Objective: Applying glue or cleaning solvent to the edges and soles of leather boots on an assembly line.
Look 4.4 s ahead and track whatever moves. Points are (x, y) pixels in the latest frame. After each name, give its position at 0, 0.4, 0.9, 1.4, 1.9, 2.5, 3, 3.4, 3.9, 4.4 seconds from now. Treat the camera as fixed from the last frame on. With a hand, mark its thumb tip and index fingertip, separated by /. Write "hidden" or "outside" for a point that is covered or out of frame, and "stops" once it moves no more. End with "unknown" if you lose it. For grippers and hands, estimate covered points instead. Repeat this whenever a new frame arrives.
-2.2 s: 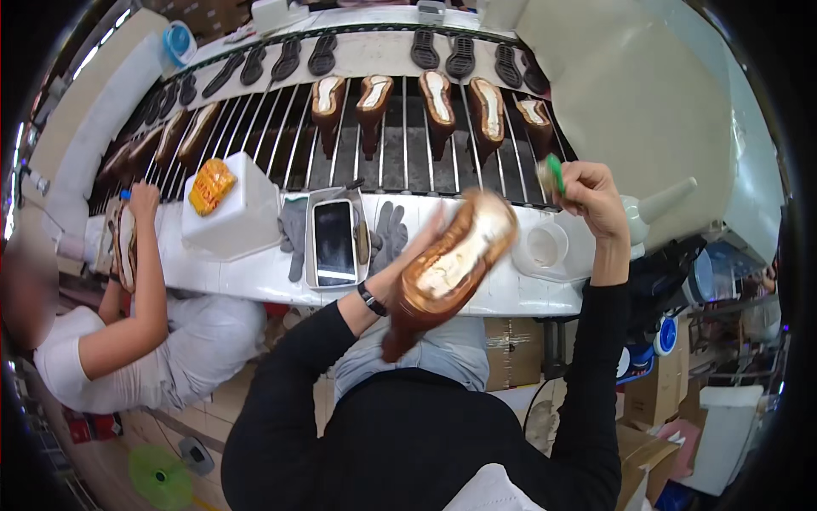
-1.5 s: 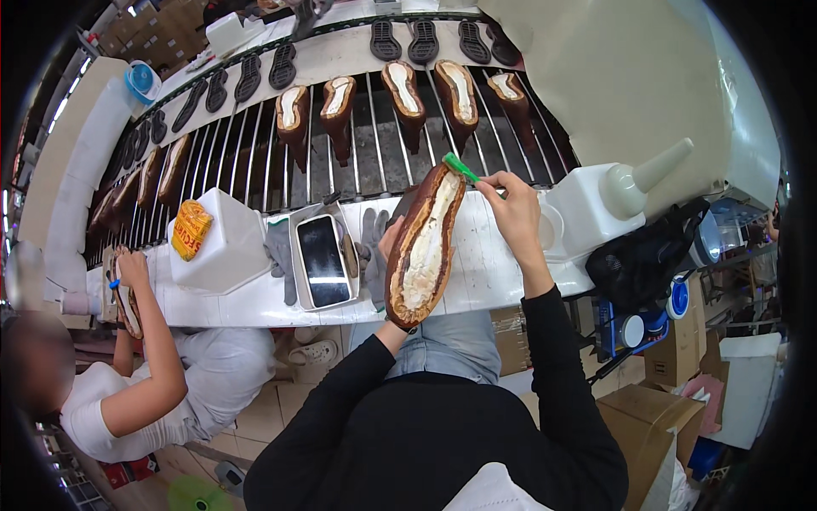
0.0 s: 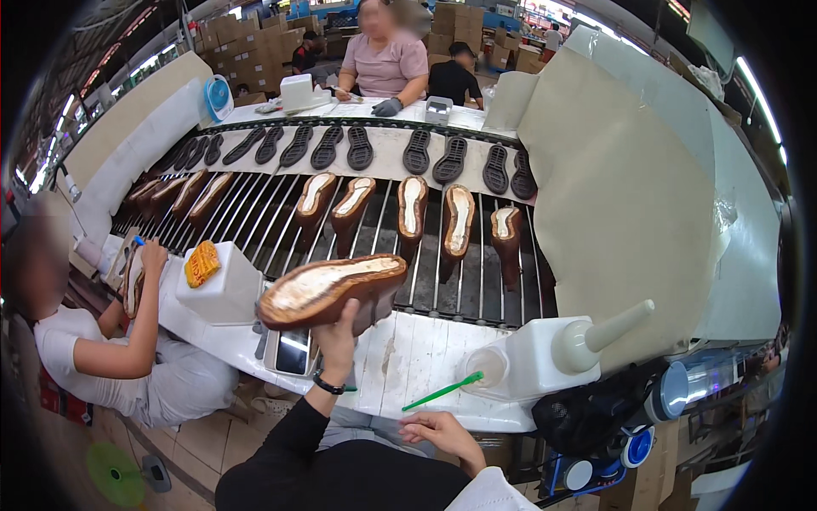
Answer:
brown leather ankle boot: (334, 294) (378, 311) (345, 270) (274, 194) (267, 204) (259, 203) stops
left hand: (350, 302)/(337, 289) (326, 294)/(360, 280) (277, 317)/(277, 322) (255, 339)/(264, 340) (257, 346)/(260, 351) (246, 339)/(249, 335) (369, 298)/(367, 294) (400, 304)/(401, 305) (398, 299)/(395, 311) (409, 320)/(410, 317)
right hand: (409, 424)/(403, 418) (404, 410)/(423, 354) (390, 313)/(391, 288) (278, 197)/(283, 193) (257, 241)/(270, 233) (308, 227)/(309, 218) (415, 303)/(418, 291) (412, 325)/(416, 312) stops

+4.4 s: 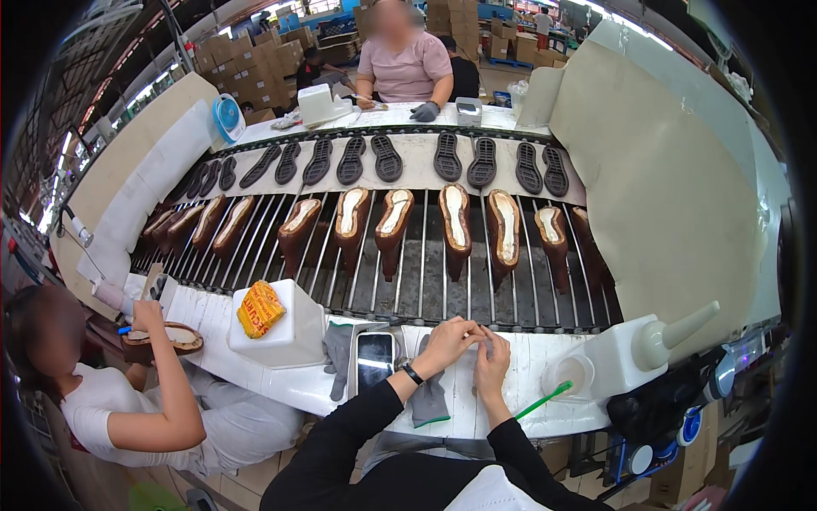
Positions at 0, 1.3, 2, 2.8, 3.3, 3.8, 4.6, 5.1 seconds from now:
brown leather ankle boot: (393, 225) (393, 225) (393, 225) (393, 225) (391, 220) (481, 285) (460, 393) (465, 402)
green toothbrush: (543, 400) (543, 400) (543, 400) (543, 400) (543, 400) (543, 400) (551, 407) (584, 389)
left hand: (479, 336)/(479, 332) (480, 343)/(476, 326) (484, 345)/(480, 329) (491, 331)/(491, 326) (491, 319)/(494, 309) (426, 291)/(462, 275) (472, 409)/(450, 363) (491, 425)/(478, 378)
right hand: (482, 343)/(485, 329) (487, 341)/(487, 345) (495, 338)/(493, 344) (386, 221)/(417, 211) (399, 225)/(418, 222) (548, 296)/(531, 255) (551, 404)/(551, 397) (589, 400)/(595, 398)

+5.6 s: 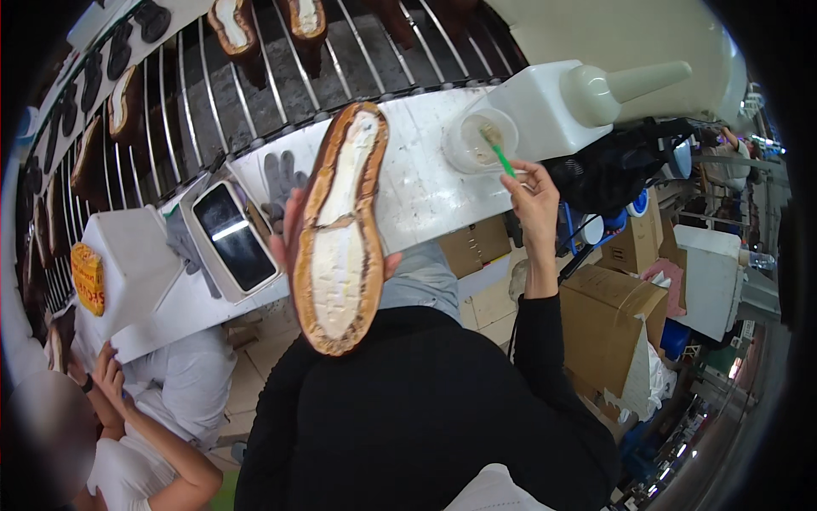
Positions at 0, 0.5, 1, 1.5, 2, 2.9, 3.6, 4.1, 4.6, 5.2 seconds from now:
brown leather ankle boot: (338, 230) (380, 230) (389, 222) (394, 217) (394, 215) (386, 212) (394, 242) (399, 176) (386, 136) (383, 139)
green toothbrush: (503, 160) (447, 253) (434, 195) (432, 128) (430, 123) (443, 279) (454, 248) (452, 147) (428, 118) (426, 84)
left hand: (410, 256)/(353, 184) (430, 249)/(349, 216) (446, 249)/(366, 224) (444, 244)/(381, 220) (443, 238)/(377, 212) (439, 232)/(374, 167) (421, 256)/(396, 168) (384, 248)/(417, 176) (332, 160)/(409, 100) (321, 163)/(399, 105)
right hand: (508, 174)/(509, 169) (455, 254)/(451, 237) (447, 204)/(448, 198) (448, 139)/(456, 144) (445, 132)/(452, 139) (458, 259)/(459, 256) (466, 256)/(467, 242) (478, 160)/(491, 139) (467, 101)/(480, 91) (456, 89)/(475, 76)

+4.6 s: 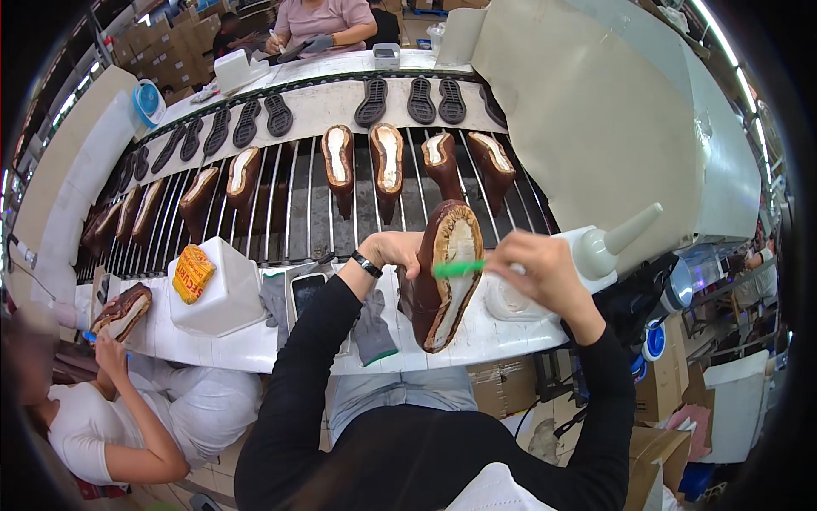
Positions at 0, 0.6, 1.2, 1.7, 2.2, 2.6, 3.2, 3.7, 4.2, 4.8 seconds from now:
brown leather ankle boot: (446, 276) (443, 277) (436, 279) (428, 290) (413, 326) (451, 322) (453, 311) (450, 312) (443, 314) (436, 307)
green toothbrush: (471, 267) (473, 246) (513, 306) (522, 309) (524, 312) (507, 314) (496, 273) (489, 233) (495, 319) (493, 362)
left hand: (410, 282)/(465, 256) (403, 282)/(457, 259) (426, 320)/(439, 264) (399, 258)/(425, 254) (388, 282)/(431, 287) (426, 286)/(445, 285) (451, 314)/(438, 268) (450, 316)/(441, 271) (428, 290)/(435, 271) (422, 275)/(430, 263)
right hand: (494, 259)/(502, 253) (489, 250)/(501, 243) (519, 316)/(521, 301) (528, 318)/(533, 322) (531, 324)/(530, 323) (520, 318)/(519, 307) (508, 284)/(511, 274) (510, 239)/(515, 239) (511, 323)/(513, 312) (511, 351)/(513, 343)

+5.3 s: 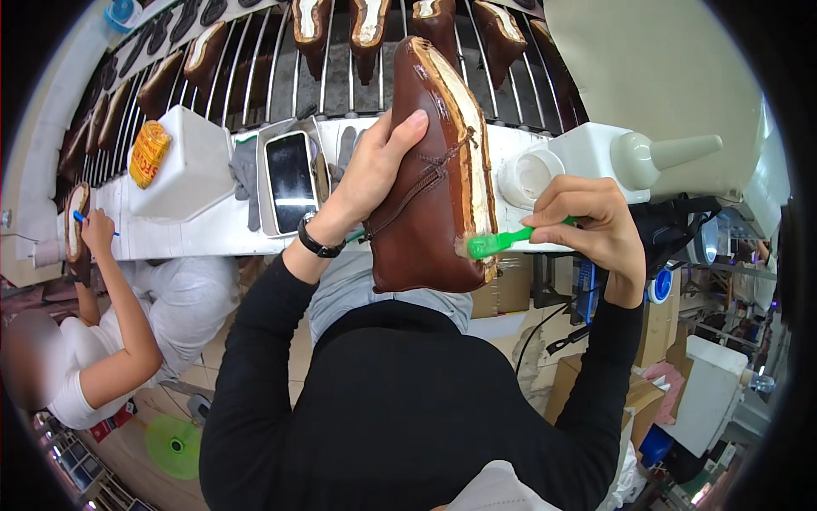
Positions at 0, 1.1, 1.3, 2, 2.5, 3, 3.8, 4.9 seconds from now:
brown leather ankle boot: (434, 179) (426, 267) (425, 268) (428, 221) (426, 193) (424, 174) (425, 181) (434, 154)
green toothbrush: (514, 238) (485, 210) (494, 224) (495, 210) (508, 194) (505, 209) (511, 257) (579, 138)
left hand: (421, 115)/(435, 117) (474, 236)/(497, 247) (469, 230)/(496, 248) (436, 146)/(466, 170) (410, 121)/(439, 136) (394, 111)/(409, 114) (399, 123)/(414, 122) (420, 207)/(408, 166)
right hand: (534, 235)/(535, 220) (500, 217)/(497, 197) (510, 227)/(504, 205) (513, 218)/(516, 199) (521, 207)/(526, 196) (516, 218)/(522, 208) (535, 255)/(534, 239) (581, 175)/(590, 154)

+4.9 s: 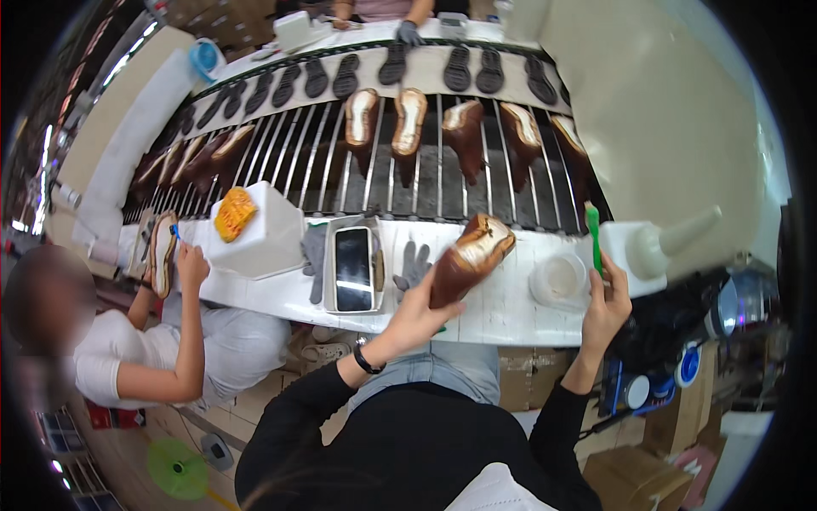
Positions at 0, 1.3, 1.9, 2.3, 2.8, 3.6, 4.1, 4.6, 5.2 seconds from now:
brown leather ankle boot: (470, 259) (314, 137) stops
green toothbrush: (595, 239) (589, 234) (558, 249) (525, 259) (517, 258) (681, 80) hidden hidden (446, 274)
white tray with smartphone: (354, 267) (354, 267) (354, 267) (339, 250) (333, 258) stops
grey work glove: (412, 267) (412, 267) (412, 267) (412, 267) (422, 286) (306, 261) stops
left hand: (457, 302)/(451, 267) (318, 161)/(306, 160) (395, 293)/(337, 245) (356, 289)/(307, 243) (431, 311)/(433, 281) (421, 267)/(421, 268) (430, 278)/(429, 278) (428, 275)/(432, 285) (405, 208)/(433, 209)
right hand: (596, 273)/(604, 253) (583, 263)/(590, 247) (554, 276)/(560, 259) (523, 289)/(527, 270) (516, 291)/(519, 272) (682, 122)/(685, 108) unknown

